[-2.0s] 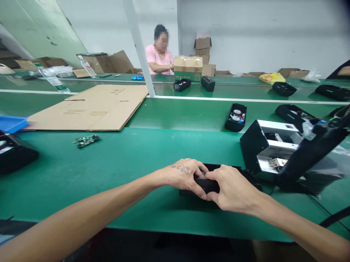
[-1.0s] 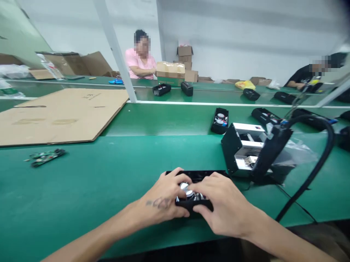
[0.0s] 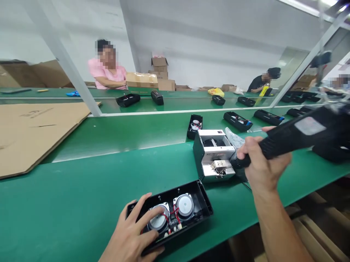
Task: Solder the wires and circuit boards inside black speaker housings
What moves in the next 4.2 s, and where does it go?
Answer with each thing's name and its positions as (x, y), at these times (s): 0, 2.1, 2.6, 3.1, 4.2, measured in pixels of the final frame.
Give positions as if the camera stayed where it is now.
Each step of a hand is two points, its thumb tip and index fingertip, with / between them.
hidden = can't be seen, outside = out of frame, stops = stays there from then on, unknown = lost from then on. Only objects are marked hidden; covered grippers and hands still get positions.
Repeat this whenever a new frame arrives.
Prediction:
black corded electric screwdriver: (293, 136) (225, 209) (248, 182) (265, 162) (169, 245)
left hand: (156, 239)/(153, 239) (165, 248)/(154, 245) (167, 248)/(155, 246) (167, 246)/(161, 237) (168, 248)/(162, 239)
right hand: (247, 137)/(259, 133) (204, 211)/(205, 205) unknown

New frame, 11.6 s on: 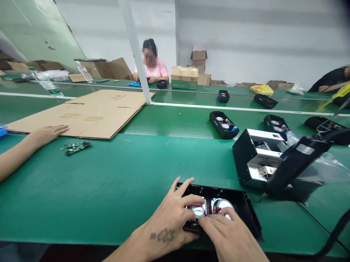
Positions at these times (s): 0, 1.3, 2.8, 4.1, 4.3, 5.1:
black speaker housing with two drivers: (216, 212) (216, 197) (213, 194) (216, 199) (215, 198) (218, 202)
left hand: (193, 240)/(203, 227) (202, 215)/(190, 204) (198, 212)/(189, 196) (202, 213)/(190, 199) (201, 212)/(192, 200) (204, 224)/(196, 211)
right hand: (213, 228)/(201, 228) (204, 212)/(206, 208) (199, 208)/(211, 197) (208, 195)/(205, 199) (201, 210)/(203, 200) (204, 218)/(197, 206)

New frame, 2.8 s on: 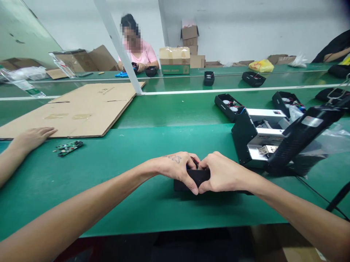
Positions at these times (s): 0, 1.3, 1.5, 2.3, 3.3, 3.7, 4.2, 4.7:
black speaker housing with two drivers: (212, 179) (216, 183) (215, 182) (218, 186) (211, 196) (214, 192) (215, 192) (218, 192)
black corded electric screwdriver: (302, 138) (302, 138) (302, 138) (302, 138) outside outside outside (307, 212)
left hand: (198, 198)/(189, 183) (202, 199)/(189, 186) (201, 197)/(191, 187) (204, 208)/(196, 197) (199, 211)/(195, 209) (201, 212)/(198, 209) (204, 216)/(200, 208) (213, 218)/(206, 211)
right hand: (199, 194)/(211, 183) (207, 180)/(204, 185) (201, 196)/(203, 186) (205, 203)/(197, 192) (327, 140)/outside (298, 120)/(315, 117) (348, 163)/(343, 146) (282, 215)/(280, 196)

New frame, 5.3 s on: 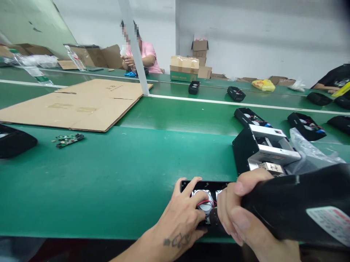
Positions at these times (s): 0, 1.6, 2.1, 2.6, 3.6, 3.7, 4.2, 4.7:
black speaker housing with two drivers: (215, 204) hidden (216, 203) (221, 193) (200, 200) (200, 200) (195, 199) (196, 196)
black corded electric screwdriver: (284, 207) (283, 219) (327, 226) outside (335, 195) (333, 194) (344, 198) outside
right hand: (233, 203)/(238, 194) (216, 213)/(224, 216) unknown

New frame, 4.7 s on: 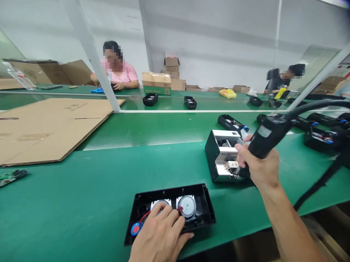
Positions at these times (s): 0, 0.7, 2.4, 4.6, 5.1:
black speaker housing with two drivers: (172, 213) (173, 213) (169, 215) (155, 124) (155, 124)
black corded electric screwdriver: (264, 142) (255, 206) (275, 190) (246, 159) (246, 159)
left hand: (188, 230)/(181, 230) (194, 231)/(181, 233) (139, 226)/(152, 223) unknown
right hand: (234, 146)/(243, 144) (250, 202)/(252, 184) (251, 175)/(255, 165) unknown

